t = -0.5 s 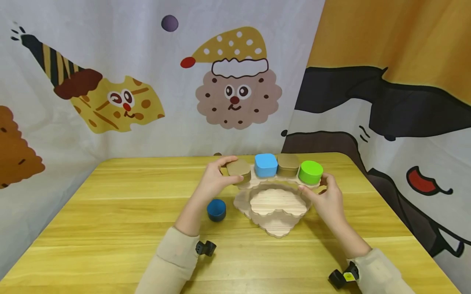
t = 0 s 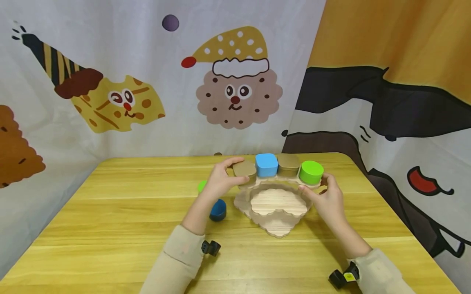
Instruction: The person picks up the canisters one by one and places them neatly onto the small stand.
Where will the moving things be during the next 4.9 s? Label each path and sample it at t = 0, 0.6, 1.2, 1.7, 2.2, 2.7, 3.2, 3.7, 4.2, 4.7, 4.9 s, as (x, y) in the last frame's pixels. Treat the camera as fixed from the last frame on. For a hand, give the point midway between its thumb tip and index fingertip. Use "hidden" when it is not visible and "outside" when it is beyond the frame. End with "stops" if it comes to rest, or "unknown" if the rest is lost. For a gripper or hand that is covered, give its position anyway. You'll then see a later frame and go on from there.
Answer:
green round canister: (204, 187) (204, 187) (204, 187) (204, 187) (204, 187) (208, 190) (208, 190) (207, 186) (207, 180) (206, 173) (207, 172)
left hand: (248, 168) (249, 168) (227, 167) (211, 172) (207, 180) (209, 187) (209, 187) (207, 182) (208, 176) (208, 170) (208, 169)

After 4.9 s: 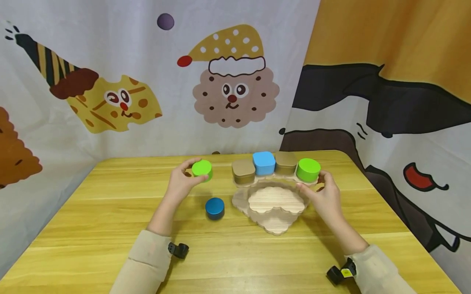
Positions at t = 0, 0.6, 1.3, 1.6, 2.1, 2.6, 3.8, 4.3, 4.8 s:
green round canister: (202, 170) (209, 167) (244, 185) (257, 191) (279, 197) (288, 199) stops
left hand: (205, 168) (212, 164) (250, 184) (262, 190) (286, 196) (294, 197) stops

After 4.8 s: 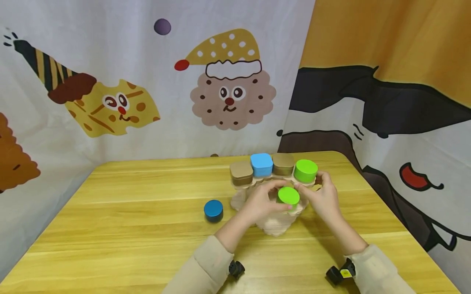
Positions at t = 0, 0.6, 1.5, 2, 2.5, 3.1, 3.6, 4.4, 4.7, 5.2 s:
dark blue round canister: (213, 211) (213, 211) (213, 211) (213, 211) (213, 211) (213, 213) (212, 213) (226, 215) (231, 214) (243, 212)
left hand: (293, 196) (276, 203) (232, 206) (217, 203) (214, 207) (215, 209) (216, 210) (228, 212) (234, 211) (247, 208)

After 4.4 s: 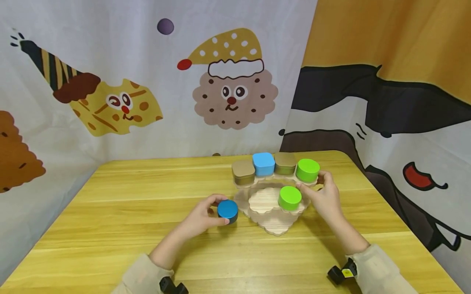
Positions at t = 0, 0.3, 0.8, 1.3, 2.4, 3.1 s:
dark blue round canister: (227, 212) (234, 210) (246, 208) (256, 203) (265, 198) (264, 198)
left hand: (230, 210) (236, 210) (249, 206) (259, 202) (268, 196) (268, 196)

